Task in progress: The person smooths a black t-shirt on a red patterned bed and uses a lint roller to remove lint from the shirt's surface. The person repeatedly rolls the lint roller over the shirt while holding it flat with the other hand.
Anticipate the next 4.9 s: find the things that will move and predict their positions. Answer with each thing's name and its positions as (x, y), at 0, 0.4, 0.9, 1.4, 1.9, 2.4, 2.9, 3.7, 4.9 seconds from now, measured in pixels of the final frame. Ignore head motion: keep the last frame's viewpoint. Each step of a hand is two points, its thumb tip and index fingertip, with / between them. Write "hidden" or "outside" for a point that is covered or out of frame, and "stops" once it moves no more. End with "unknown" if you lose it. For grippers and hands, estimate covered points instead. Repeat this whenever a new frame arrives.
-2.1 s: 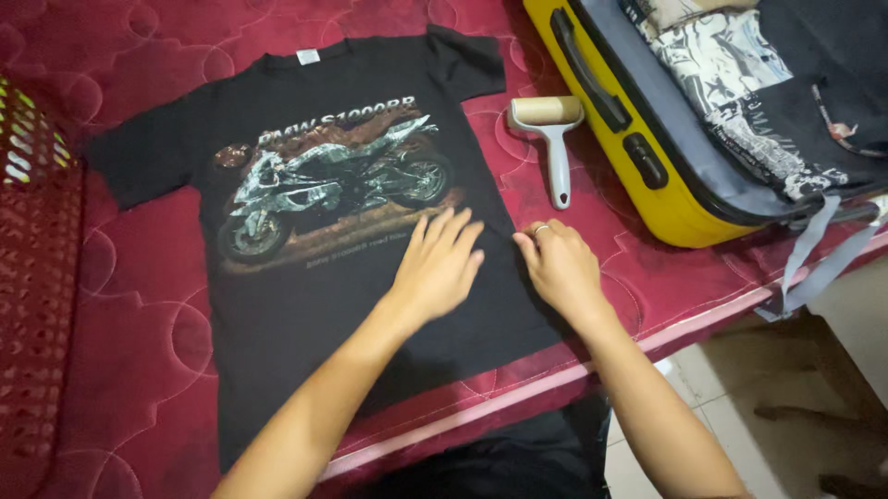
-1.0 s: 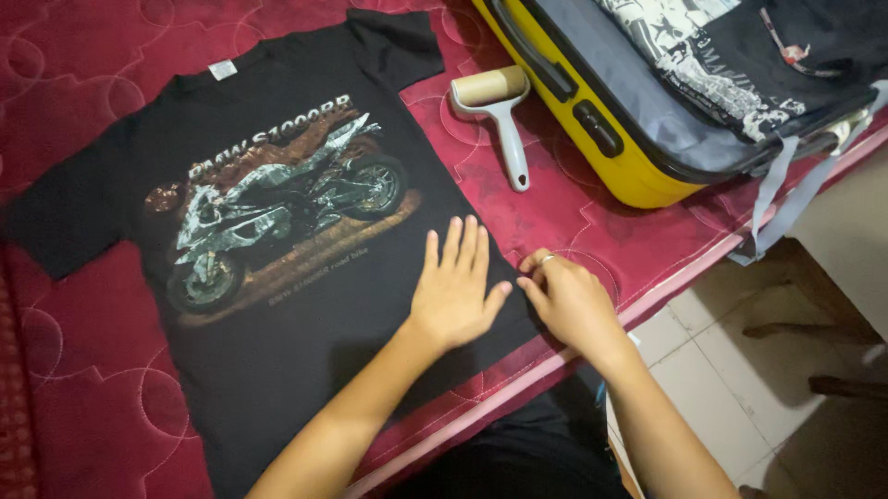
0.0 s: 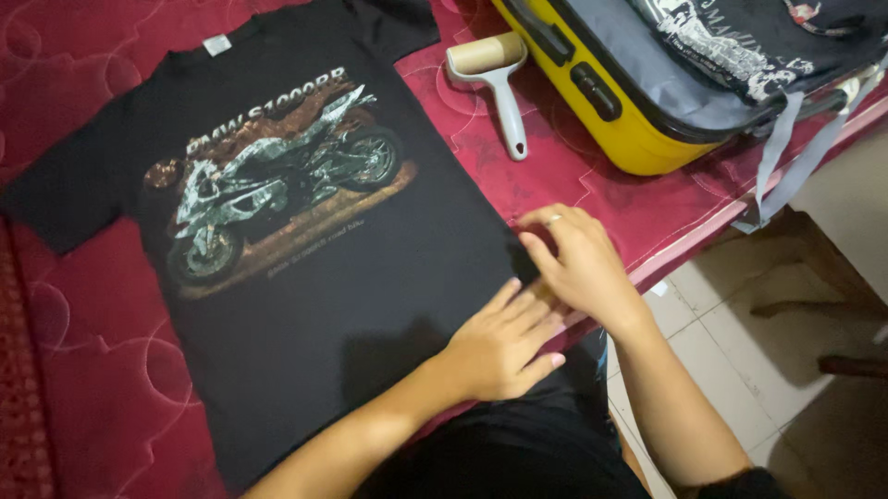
lint roller with gray handle: (495, 80) (495, 80) (495, 80) (495, 80) (495, 80) (495, 80) (466, 68) (457, 75) (452, 82)
left hand: (560, 363)/(559, 315) (374, 301)/(343, 247) (269, 314)/(231, 282) (193, 377)/(132, 352) (162, 404)/(143, 416) (382, 235)/(353, 192) (432, 124)/(412, 94) (416, 13)/(413, 12) (431, 24)/(419, 1)
right hand: (527, 239)/(526, 225) (409, 288)/(398, 219) (354, 220)/(360, 184) (356, 264)/(353, 198) (298, 319)/(274, 257) (389, 227)/(375, 174) (472, 97)/(476, 41) (471, 89)/(482, 41) (469, 92)/(479, 75)

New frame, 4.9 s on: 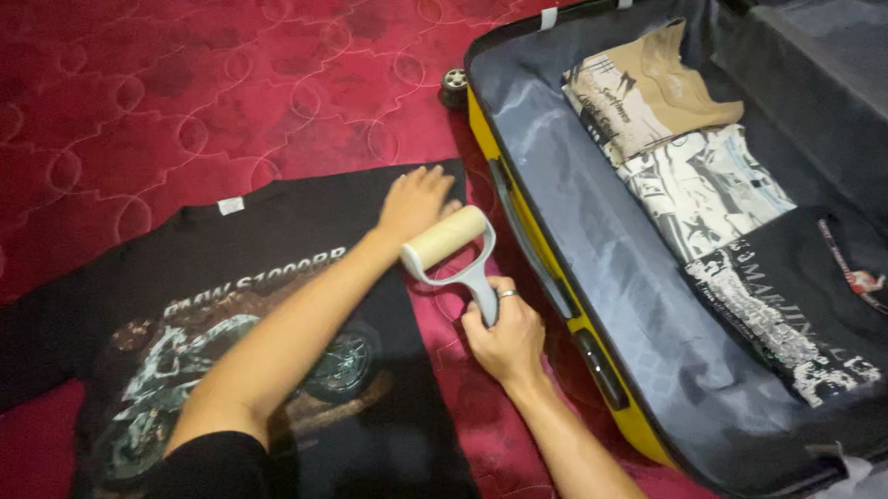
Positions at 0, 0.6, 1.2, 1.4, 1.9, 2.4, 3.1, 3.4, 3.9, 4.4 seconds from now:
lint roller with gray handle: (463, 268) (479, 261) (482, 250) (463, 269) (476, 337) stops
left hand: (452, 204)/(444, 179) (382, 219)/(390, 212) (396, 286)/(383, 261) (393, 285)/(388, 260) (388, 281)/(386, 256) (382, 286)/(382, 258) (404, 297)/(386, 255) (389, 448)/(372, 385) outside outside/(122, 477)
right hand: (474, 300)/(488, 283) (477, 296)/(494, 276) (475, 292)/(498, 261) (469, 307)/(485, 262) (449, 315)/(464, 294) (454, 232)/(446, 223) (366, 480)/(379, 410) outside/(443, 469) (339, 465)/(330, 419) outside/(301, 452)

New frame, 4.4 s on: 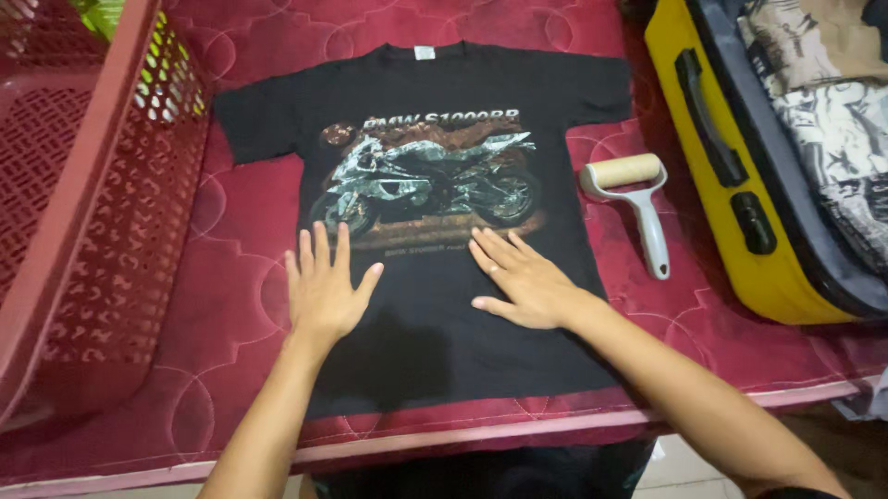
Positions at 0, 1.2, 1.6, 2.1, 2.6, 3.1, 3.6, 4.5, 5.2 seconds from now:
lint roller with gray handle: (634, 198) (634, 198) (634, 198) (634, 198) (634, 198) (634, 198) (634, 198) (634, 198) (651, 173)
left hand: (377, 272)/(336, 227) (539, 342)/(539, 320) (523, 421)/(539, 359) (511, 220)/(505, 177) (503, 298)/(505, 249) (359, 182)/(335, 150) (314, 116)/(305, 105) (392, 82)/(376, 60) (572, 159)/(588, 124)
right hand: (478, 303)/(476, 244) (469, 210)/(471, 170) (521, 312)/(515, 260) (561, 284)/(560, 255) (514, 238)/(518, 203) (390, 205)/(392, 165) (355, 180)/(365, 155) (422, 126)/(417, 115) (659, 208)/(681, 169)

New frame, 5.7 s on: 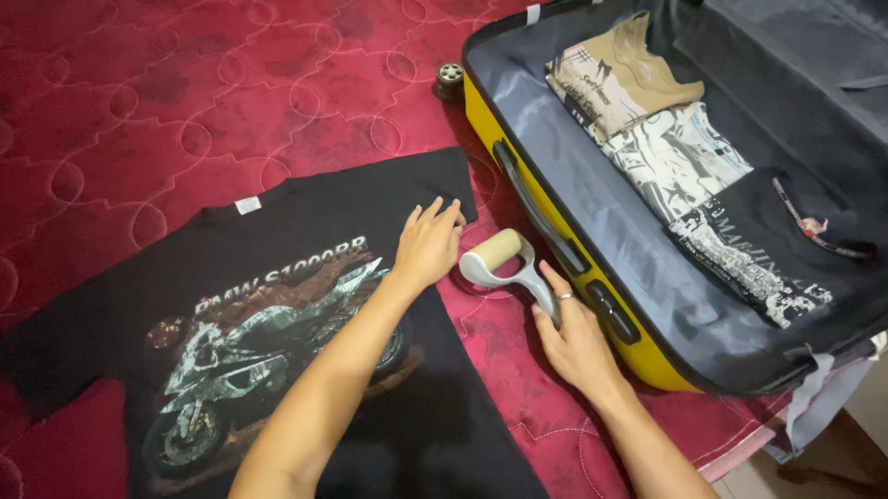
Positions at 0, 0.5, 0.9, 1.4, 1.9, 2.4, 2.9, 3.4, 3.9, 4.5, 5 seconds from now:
lint roller with gray handle: (516, 273) (517, 270) (511, 269) (512, 280) (508, 264) (457, 213) (444, 167) (457, 215) (455, 218) (440, 183) (432, 214)
left hand: (456, 227)/(458, 212) (453, 208)/(449, 182) (462, 192)/(455, 159) (444, 198)/(436, 170) (422, 203)/(413, 179) (391, 218)/(379, 189) (390, 218)/(378, 190) (392, 218)/(380, 187) (391, 219)/(379, 188) (389, 220)/(377, 190) (372, 213)/(358, 186)
right hand: (535, 308)/(544, 261) (535, 307)/(537, 264) (528, 306)/(530, 264) (532, 312)/(532, 273) (529, 305)/(530, 266) (456, 246)/(456, 205) (434, 198)/(438, 172) (448, 234)/(451, 211) (445, 234)/(449, 216) (429, 217)/(433, 179) (428, 231)/(428, 210)

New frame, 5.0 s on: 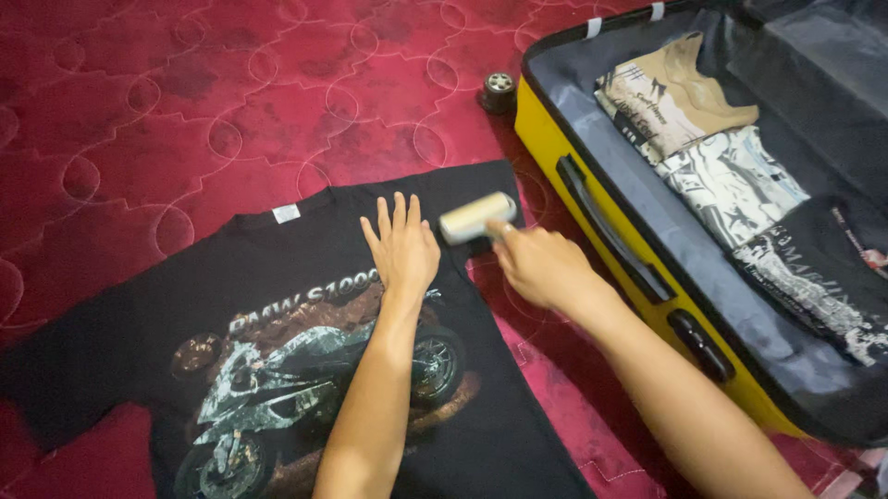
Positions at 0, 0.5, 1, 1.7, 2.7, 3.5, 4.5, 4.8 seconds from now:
lint roller with gray handle: (487, 227) (459, 190) (461, 193) (469, 198) (486, 220) (446, 170) (484, 215) (490, 225)
right hand: (500, 247)/(495, 224) (468, 217)/(464, 190) (470, 222)/(466, 192) (482, 223)/(483, 196) (499, 232)/(493, 212) (457, 206)/(459, 170) (496, 229)/(495, 216) (506, 241)/(500, 218)

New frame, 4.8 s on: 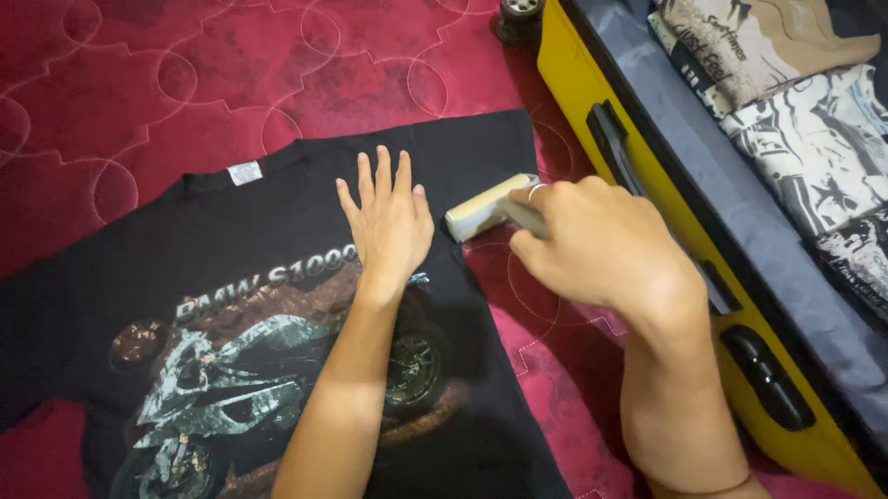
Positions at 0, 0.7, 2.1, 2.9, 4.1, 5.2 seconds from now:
lint roller with gray handle: (505, 211) (450, 128) (529, 163) (517, 137) (476, 158) (462, 142)
right hand: (525, 236)/(519, 201) (465, 177)/(470, 129) (540, 200)/(547, 172) (524, 171)/(538, 143) (496, 197)/(497, 159) (469, 187)/(475, 138)

